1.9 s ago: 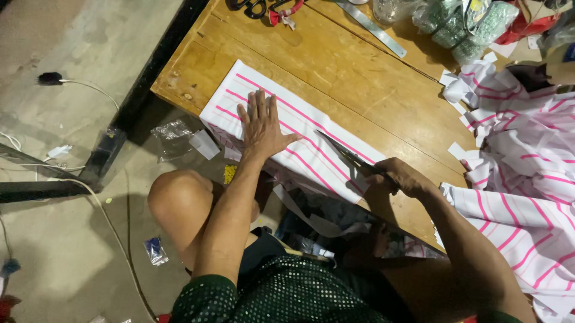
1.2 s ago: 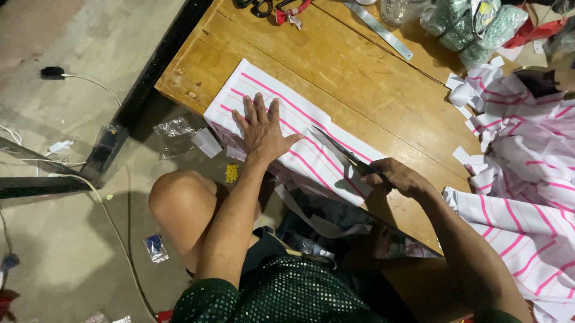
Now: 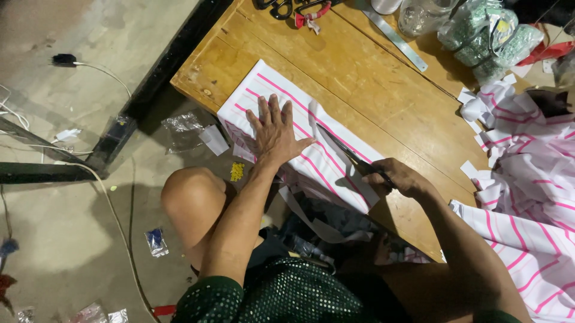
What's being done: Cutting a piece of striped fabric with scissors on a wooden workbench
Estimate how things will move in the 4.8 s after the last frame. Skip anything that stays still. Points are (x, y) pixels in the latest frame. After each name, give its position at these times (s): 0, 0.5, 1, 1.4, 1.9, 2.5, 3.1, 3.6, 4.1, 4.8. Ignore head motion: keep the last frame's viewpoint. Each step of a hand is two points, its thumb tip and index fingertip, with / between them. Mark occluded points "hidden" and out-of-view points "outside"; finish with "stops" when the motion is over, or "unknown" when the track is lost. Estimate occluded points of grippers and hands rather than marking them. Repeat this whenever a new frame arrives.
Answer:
black-handled tailor scissors: (358, 161) (355, 157) (352, 153) (345, 147) (341, 146) (333, 139) (329, 133) (325, 130) (321, 126) (306, 113)
left hand: (313, 142)/(287, 103) (315, 142)/(287, 102) (314, 142)/(287, 103) (314, 143)/(287, 104) (290, 123)/(268, 90) (291, 121)/(263, 89) (292, 122)/(262, 89) (291, 122)/(259, 89) stops
right hand: (361, 180)/(373, 184) (355, 176)/(369, 178) (352, 172)/(367, 175) (342, 166)/(357, 169) (342, 166)/(359, 171) (333, 160)/(349, 164) (330, 153)/(345, 157) (325, 149)/(343, 153) (323, 144)/(341, 149) (310, 132)/(325, 137)

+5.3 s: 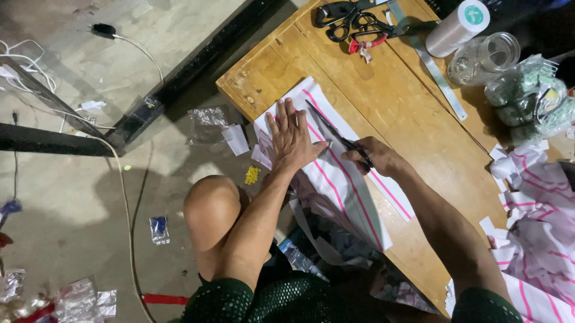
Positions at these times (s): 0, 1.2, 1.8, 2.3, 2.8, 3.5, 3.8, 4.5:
black-handled tailor scissors: (342, 140) (332, 131) (327, 125) (329, 124) (329, 123) (432, 188) (432, 193) (436, 198)
white fabric panel with pink stripes: (322, 170) (320, 171) (321, 172) (321, 171) (321, 171) (328, 179) (333, 181) (340, 174)
left hand: (324, 148)/(302, 112) (318, 151)/(302, 110) (317, 150)/(301, 110) (320, 151)/(301, 111) (322, 149)/(301, 110) (324, 144)/(300, 110) (330, 147)/(313, 116) (351, 207)/(362, 154)
right hand: (339, 158)/(356, 167) (330, 149)/(346, 158) (328, 143)/(342, 151) (330, 142)/(343, 148) (331, 142)/(346, 148) (434, 213)/(431, 213) (421, 221)/(428, 212) (388, 194)/(382, 175)

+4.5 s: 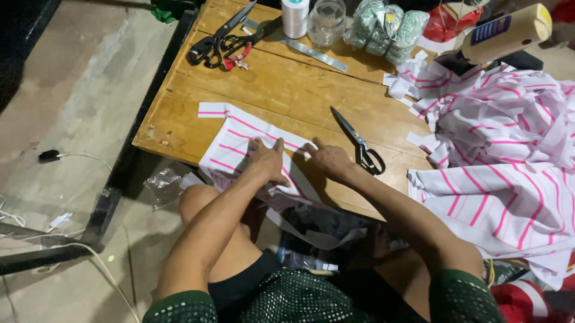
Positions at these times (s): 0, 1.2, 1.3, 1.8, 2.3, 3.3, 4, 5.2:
black-handled tailor scissors: (359, 144) (359, 144) (359, 144) (359, 144) (359, 144) (360, 144) (389, 168) (374, 176)
white fabric panel with pink stripes: (256, 161) (276, 159) (275, 156) (272, 153) (265, 148) stops
narrow white strip with a pink stripe: (274, 136) (384, 126) (384, 126) (384, 126) (384, 126) hidden hidden hidden
left hand: (291, 185)/(279, 139) (294, 145)/(273, 120) (286, 135)/(270, 118) (268, 146)/(243, 128) (252, 140)/(252, 138) (295, 160)/(261, 133) stops
right hand: (317, 160)/(305, 148) (318, 210)/(319, 187) (319, 212)/(321, 182) (332, 199)/(326, 177) (339, 176)/(335, 167) (369, 176)/(374, 165) (394, 189)/(402, 192) (389, 194)/(401, 197)

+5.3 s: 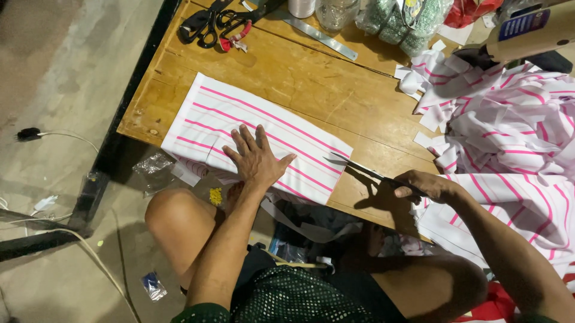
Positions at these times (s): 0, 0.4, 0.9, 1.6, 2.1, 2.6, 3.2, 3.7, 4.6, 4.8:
black-handled tailor scissors: (377, 176) (376, 175) (374, 177) (366, 173) (360, 171) (351, 166) (341, 161) (336, 156) (317, 146) (317, 146)
right hand: (390, 195)/(403, 198) (390, 194)/(404, 199) (387, 197)/(403, 201) (379, 192)/(392, 195) (371, 189)/(380, 193) (364, 183)/(374, 188) (353, 180)/(364, 183) (347, 172)/(356, 177) (329, 164)/(344, 165) (329, 163)/(344, 167)

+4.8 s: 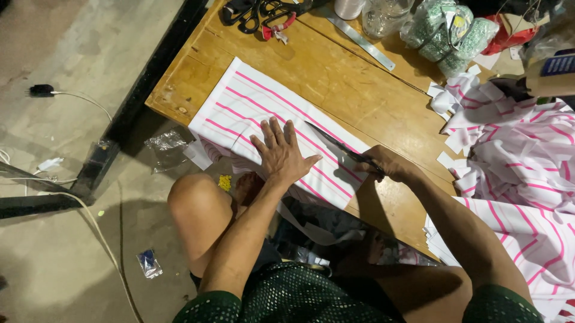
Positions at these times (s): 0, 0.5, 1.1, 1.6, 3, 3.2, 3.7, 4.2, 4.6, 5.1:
black-handled tailor scissors: (347, 150) (341, 146) (330, 138) (326, 136) (324, 132) (324, 133) (324, 133) (325, 134) (323, 130) (315, 126)
white fabric panel with pink stripes: (281, 139) (281, 139) (281, 139) (281, 139) (271, 138) stops
left hand: (319, 158)/(288, 123) (318, 158)/(287, 122) (317, 159)/(287, 123) (313, 155)/(286, 122) (208, 92)/(206, 75) (198, 87)/(197, 85) (231, 107)/(203, 89) (268, 115)/(232, 94) (273, 120)/(234, 94) (272, 120)/(234, 94)
right hand: (353, 168)/(367, 174) (345, 163)/(359, 168) (333, 154)/(349, 158) (330, 155)/(344, 158) (330, 149)/(343, 155) (330, 149)/(343, 155) (330, 152)/(342, 155) (330, 153)/(344, 156) (325, 151)/(342, 153) (317, 143)/(335, 147)

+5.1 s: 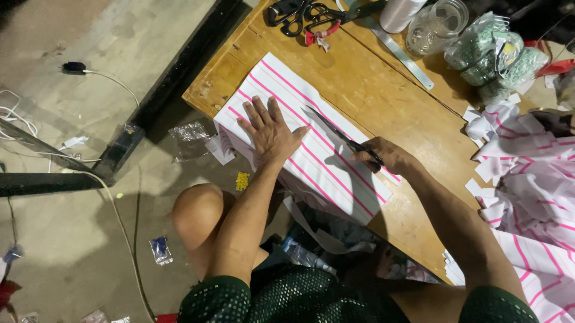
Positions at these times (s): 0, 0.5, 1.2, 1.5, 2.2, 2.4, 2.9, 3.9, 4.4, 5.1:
black-handled tailor scissors: (349, 141) (347, 140) (336, 131) (332, 126) (323, 120) (317, 113) (315, 114) (302, 99) (298, 96) (296, 94)
left hand: (305, 129)/(271, 99) (305, 130)/(270, 100) (306, 131)/(273, 99) (307, 131)/(276, 98) (306, 130)/(276, 98) (305, 130)/(276, 97) (277, 104)/(255, 85) (278, 101)/(260, 78) stops
right hand: (349, 158)/(366, 164) (348, 160)/(365, 167) (336, 147)/(354, 156) (331, 143)/(349, 151) (324, 136)/(341, 144) (318, 129)/(333, 138) (317, 132)/(332, 141) (301, 117)/(319, 125) (297, 113)/(315, 121) (296, 111)/(312, 119)

